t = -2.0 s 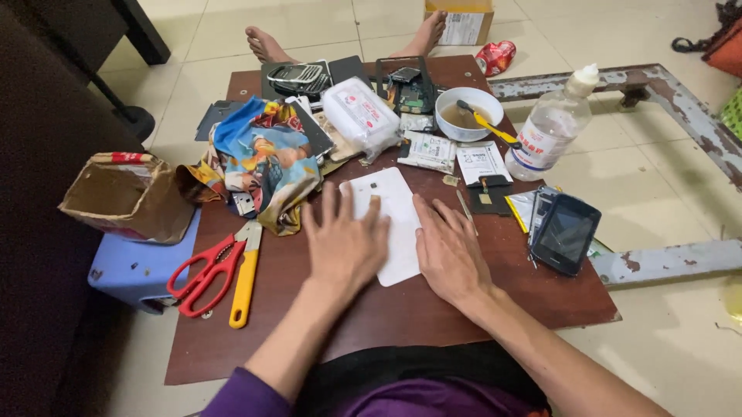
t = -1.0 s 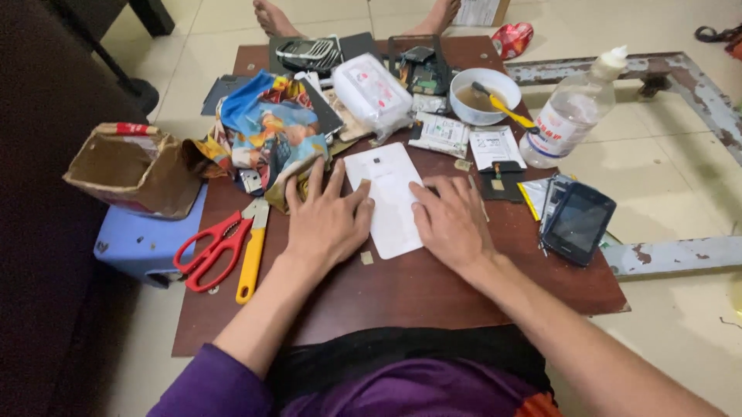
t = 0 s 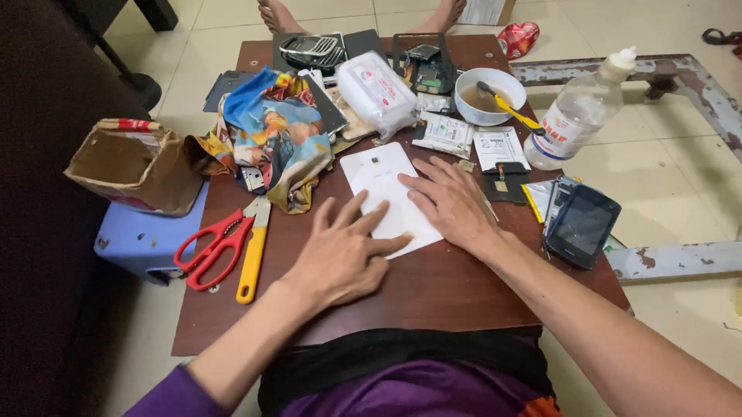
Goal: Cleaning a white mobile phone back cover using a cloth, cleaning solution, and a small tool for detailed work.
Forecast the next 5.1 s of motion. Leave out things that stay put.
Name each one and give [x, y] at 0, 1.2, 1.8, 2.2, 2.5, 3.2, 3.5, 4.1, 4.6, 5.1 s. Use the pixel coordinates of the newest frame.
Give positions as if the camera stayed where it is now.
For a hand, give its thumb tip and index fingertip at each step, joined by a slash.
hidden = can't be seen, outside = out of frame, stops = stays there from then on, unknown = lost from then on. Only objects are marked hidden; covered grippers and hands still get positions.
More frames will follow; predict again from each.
small tan scrubbing square: [407, 236] [412, 235] [381, 231] [400, 226] [393, 228] hidden hidden hidden hidden hidden
left hand: [372, 263]/[408, 240] [389, 261]/[414, 243] [354, 258]/[382, 239] [377, 249]/[403, 232] [369, 255]/[396, 235] [369, 240]/[389, 215] [352, 228]/[357, 205] [360, 227]/[371, 206] [351, 214]/[353, 206] [354, 208]/[350, 209]
right hand: [411, 192]/[403, 182] [407, 194]/[400, 182] [410, 192]/[402, 181] [407, 193]/[400, 182] [408, 191]/[401, 182] [408, 192]/[400, 181] [407, 195]/[405, 181] [401, 215]/[391, 192] [412, 245]/[383, 201] [387, 217]/[398, 177]

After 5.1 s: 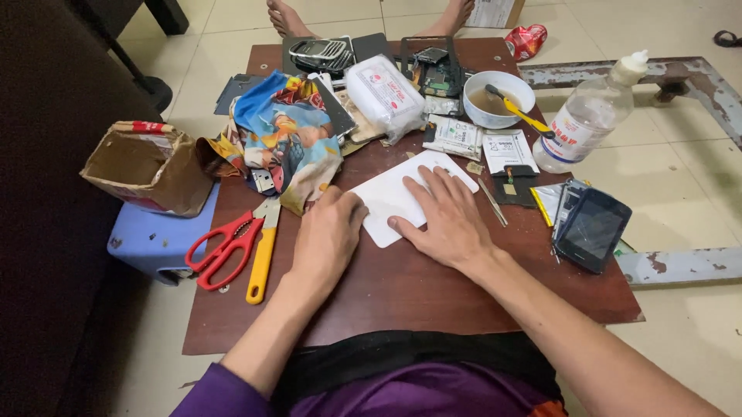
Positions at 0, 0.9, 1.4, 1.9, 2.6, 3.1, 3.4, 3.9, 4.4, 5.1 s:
left hand: [363, 211]/[358, 212] [356, 222]/[358, 210] [373, 238]/[361, 213] [367, 210]/[348, 191] [366, 213]/[344, 195] [371, 216]/[347, 199] [369, 207]/[345, 193] [368, 204]/[342, 195] [374, 211]/[345, 196] [371, 205]/[342, 202]
right hand: [396, 221]/[407, 180] [393, 219]/[406, 183] [392, 219]/[404, 184] [395, 220]/[398, 186] [395, 219]/[396, 186] [394, 219]/[395, 187] [397, 219]/[393, 187] stops

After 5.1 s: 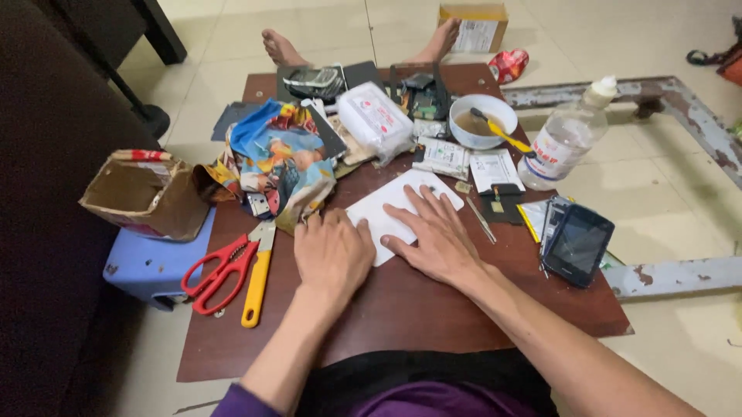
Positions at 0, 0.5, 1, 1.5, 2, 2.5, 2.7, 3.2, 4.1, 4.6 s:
small tan scrubbing square: hidden hidden hidden [350, 220] [359, 222] [368, 224] [378, 234] [384, 233] [395, 232] hidden
left hand: [365, 224]/[337, 221] [374, 230]/[343, 222] [367, 223]/[346, 212] [352, 236]/[347, 221] [356, 212]/[357, 209] [367, 232]/[362, 232] [376, 254]/[377, 238] [370, 247]/[370, 227] [386, 254]/[394, 234] [397, 254]/[399, 240]
right hand: [387, 239]/[382, 208] [385, 237]/[384, 209] [385, 237]/[386, 210] [387, 237]/[385, 210] [384, 239]/[384, 210] [388, 239]/[387, 210] [386, 236]/[386, 209] [400, 229]/[389, 209] [407, 223]/[389, 210] [409, 225]/[389, 209]

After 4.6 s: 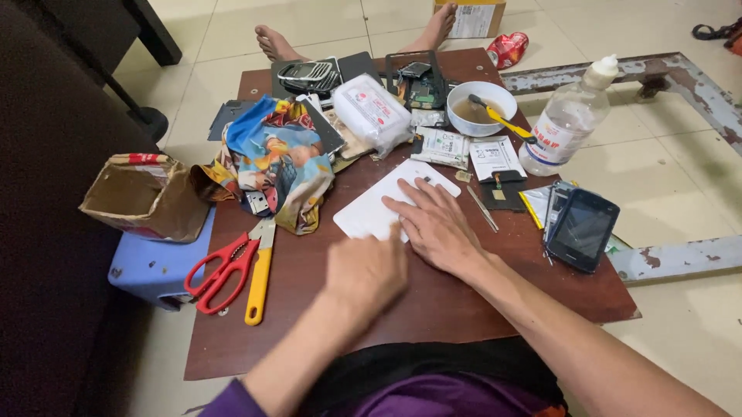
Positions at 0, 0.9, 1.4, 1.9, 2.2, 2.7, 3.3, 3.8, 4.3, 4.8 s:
white phone back cover: [397, 211] [405, 226] [450, 184] [446, 183] [445, 191] [451, 192] [445, 187] [436, 186] [425, 181] [426, 187]
colorful printed cloth: [271, 160] [271, 160] [271, 160] [276, 148] [284, 142] [280, 156] [280, 156] [280, 156] [284, 153] [277, 161]
left hand: [394, 250]/[397, 234] [384, 257]/[386, 255] [356, 235]/[352, 231] [278, 172]/[271, 163] [262, 126]/[254, 108] [339, 229]/[332, 205] [352, 218]/[342, 207] [410, 238]/[370, 201] [353, 193]/[339, 174] [376, 153]/[363, 157]
right hand: [405, 219]/[385, 204] [394, 225]/[443, 174] [488, 157]/[495, 160] [514, 169]/[485, 182] [511, 175]/[483, 188] [518, 180]/[493, 190] [512, 173]/[489, 183] [498, 167]/[480, 179] [494, 164]/[474, 176] [496, 165]/[460, 177]

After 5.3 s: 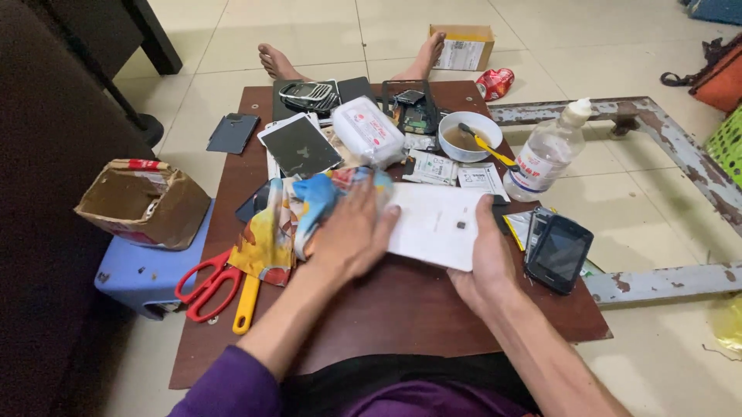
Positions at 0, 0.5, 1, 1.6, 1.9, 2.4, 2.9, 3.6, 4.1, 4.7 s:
white phone back cover: [415, 222] [424, 217] [446, 245] [422, 261] [430, 250] [439, 248] [438, 203] [429, 221] [425, 227] [445, 221]
colorful printed cloth: [307, 218] [324, 228] [345, 237] [347, 286] [343, 286] [337, 293] [335, 260] [340, 252] [334, 249] [351, 244]
left hand: [402, 211]/[376, 185] [407, 207]/[401, 170] [431, 225]/[433, 192] [404, 229]/[386, 246] [378, 235]/[384, 230] [375, 246]/[386, 225] [381, 197]/[377, 203] [430, 238]/[408, 206] [419, 234]/[400, 194] [445, 265]/[443, 219]
right hand: [496, 195]/[457, 202] [506, 185]/[465, 190] [452, 193]/[432, 218] [439, 207]/[428, 223] [471, 197]/[456, 211] [484, 193]/[468, 204] [497, 199]/[483, 196] [459, 188]/[417, 191] [465, 184]/[419, 197] [470, 176]/[429, 188]

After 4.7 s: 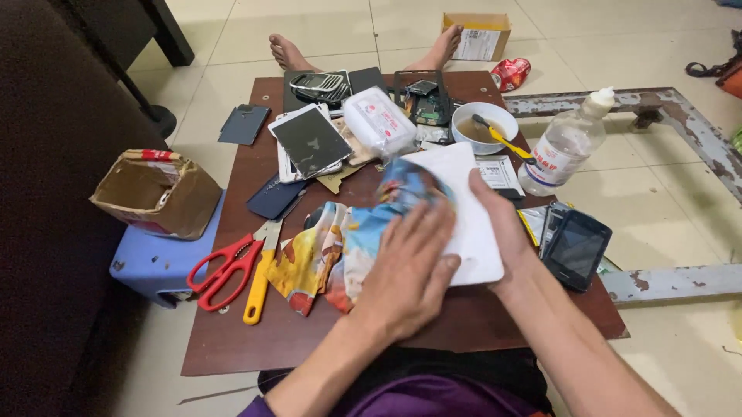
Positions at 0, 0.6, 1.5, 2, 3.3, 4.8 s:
white phone back cover: [454, 215] [413, 262] [462, 254] [421, 282] [508, 201] [403, 258]
colorful printed cloth: [359, 237] [311, 227] [270, 196] [270, 196] [355, 218] [270, 168]
left hand: [455, 260]/[453, 213] [307, 143]/[284, 111] [376, 242]/[377, 231] [346, 175]/[345, 173] [438, 246]/[455, 227] [255, 169]/[231, 141]
right hand: [482, 170]/[439, 182] [402, 238]/[419, 236] [480, 215]/[469, 204] [422, 236]/[412, 227] [500, 195]/[486, 203] [407, 220]/[413, 218]

